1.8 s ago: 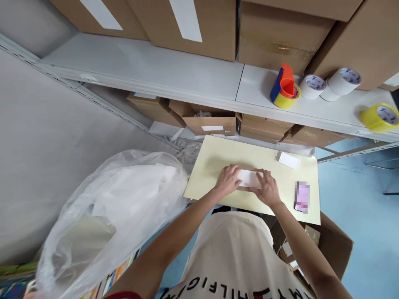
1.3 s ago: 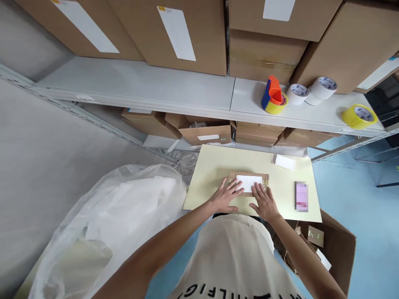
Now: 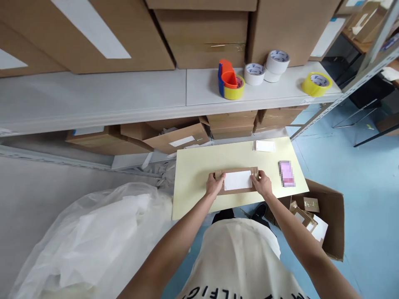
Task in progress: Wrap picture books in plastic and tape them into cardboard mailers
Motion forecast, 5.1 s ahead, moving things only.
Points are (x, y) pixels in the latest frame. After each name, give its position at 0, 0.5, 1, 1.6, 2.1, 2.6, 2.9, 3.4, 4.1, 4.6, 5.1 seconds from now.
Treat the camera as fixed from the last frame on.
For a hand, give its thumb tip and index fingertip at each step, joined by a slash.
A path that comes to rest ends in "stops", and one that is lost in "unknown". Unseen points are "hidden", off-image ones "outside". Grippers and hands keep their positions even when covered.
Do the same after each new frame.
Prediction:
small sealed cardboard mailer with white label: (238, 180) (288, 199) (313, 221) (292, 220) stops
small blue and yellow picture book: hidden hidden hidden hidden outside outside outside outside hidden outside (191, 276)
left hand: (224, 173)/(219, 174) (305, 190)/(298, 181) (345, 212)/(338, 204) (301, 183)/(298, 178) (210, 249)/(204, 239) outside outside outside outside outside (186, 246)/(193, 238)
right hand: (252, 174)/(255, 172) (340, 217)/(335, 210) (345, 244)/(352, 245) (324, 197)/(319, 194) (236, 215)/(234, 207) outside outside outside outside outside (217, 223)/(217, 206)

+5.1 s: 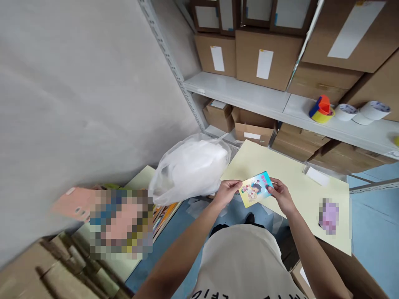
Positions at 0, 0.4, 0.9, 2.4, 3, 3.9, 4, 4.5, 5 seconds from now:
small blue and yellow picture book: (256, 189) (276, 177) (275, 163) (286, 163) (288, 164) (286, 163) (287, 163) (266, 158) (245, 157)
left hand: (245, 183)/(245, 185) (264, 182)/(262, 184) (265, 171)/(263, 174) (273, 170)/(272, 174) (276, 170)/(276, 174) (277, 165)/(275, 168) (278, 166)/(277, 168) (257, 165)/(257, 162) unknown
right hand: (267, 186)/(266, 180) (288, 173)/(286, 175) (290, 164)/(288, 164) (297, 158)/(295, 160) (299, 157)/(295, 156) (296, 167)/(294, 167) (297, 167)/(294, 169) (268, 164)/(270, 162) (248, 165)/(250, 161)

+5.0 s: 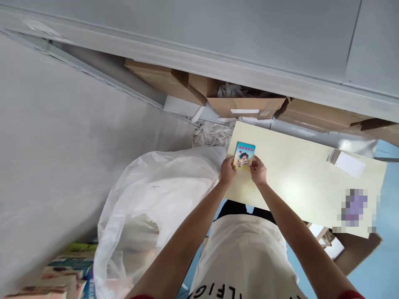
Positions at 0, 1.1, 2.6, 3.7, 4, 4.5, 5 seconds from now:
small blue and yellow picture book: (244, 156) (245, 143) stops
orange and blue tape dispenser: hidden hidden outside (310, 182) (309, 181) (309, 180) (323, 188)
right hand: (251, 167)/(252, 157) (248, 160)/(251, 147) outside (322, 197)/(325, 188) (322, 196)/(324, 188) (323, 198)/(328, 189) (317, 204)/(322, 193)

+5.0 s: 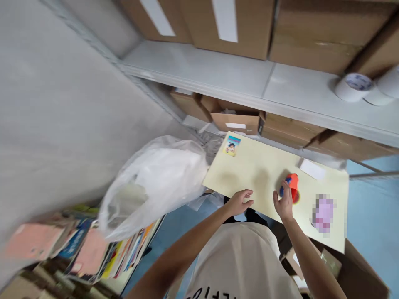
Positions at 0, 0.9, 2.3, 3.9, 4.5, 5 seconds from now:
small blue and yellow picture book: (233, 146) (233, 146) (233, 146) (230, 147) (253, 177) (263, 191)
translucent white plastic wrapping sheet: hidden (172, 161) (246, 181) stops
left hand: (252, 201)/(253, 193) (157, 183)/(147, 148) (243, 191)/(247, 179) (225, 151)/(227, 148) (244, 181)/(247, 174) (256, 197)/(258, 187)
right hand: (275, 191)/(279, 181) (162, 174)/(158, 181) (264, 194)/(265, 183) (232, 150)/(233, 149) (256, 184)/(256, 183) (267, 200)/(267, 197)

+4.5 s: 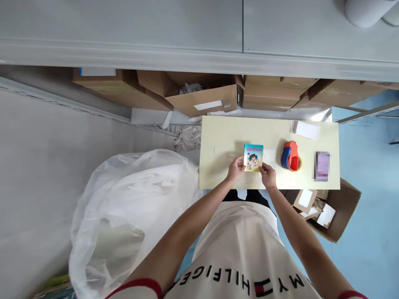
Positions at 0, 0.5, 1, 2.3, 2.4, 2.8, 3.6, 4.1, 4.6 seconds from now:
small blue and yellow picture book: (252, 158) (267, 167) (268, 168) (261, 165) (260, 165) (259, 167) (261, 161) (263, 165) (247, 161)
translucent white plastic wrapping sheet: (240, 161) (240, 161) (245, 163) (249, 164) (248, 165) (247, 165) (258, 160) (261, 164) (247, 161)
left hand: (245, 166)/(245, 158) (260, 176)/(259, 165) (260, 180)/(260, 167) (254, 169)/(256, 174) (252, 171)/(252, 170) (254, 176)/(254, 170) (251, 165)/(254, 165) (253, 173)/(255, 166) unknown
right hand: (260, 166)/(258, 163) (272, 174)/(271, 171) (268, 178)/(275, 167) (255, 179)/(254, 171) (253, 181)/(252, 170) (261, 177)/(263, 167) (254, 173)/(258, 167) (264, 173)/(267, 168) (248, 172)/(249, 165)

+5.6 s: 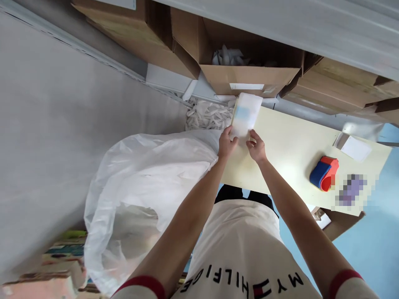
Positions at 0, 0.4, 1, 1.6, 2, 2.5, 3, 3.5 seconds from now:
small blue and yellow picture book: (244, 116) (245, 119) (250, 124) stops
translucent white plastic wrapping sheet: (245, 115) (245, 117) (251, 123) stops
left hand: (235, 139)/(233, 127) (236, 142)/(236, 129) (256, 198)/(258, 189) (223, 274)/(220, 260) outside outside unknown
right hand: (247, 142)/(248, 130) (248, 146)/(251, 133) (279, 198)/(276, 188) (238, 258)/(237, 240) outside outside outside outside

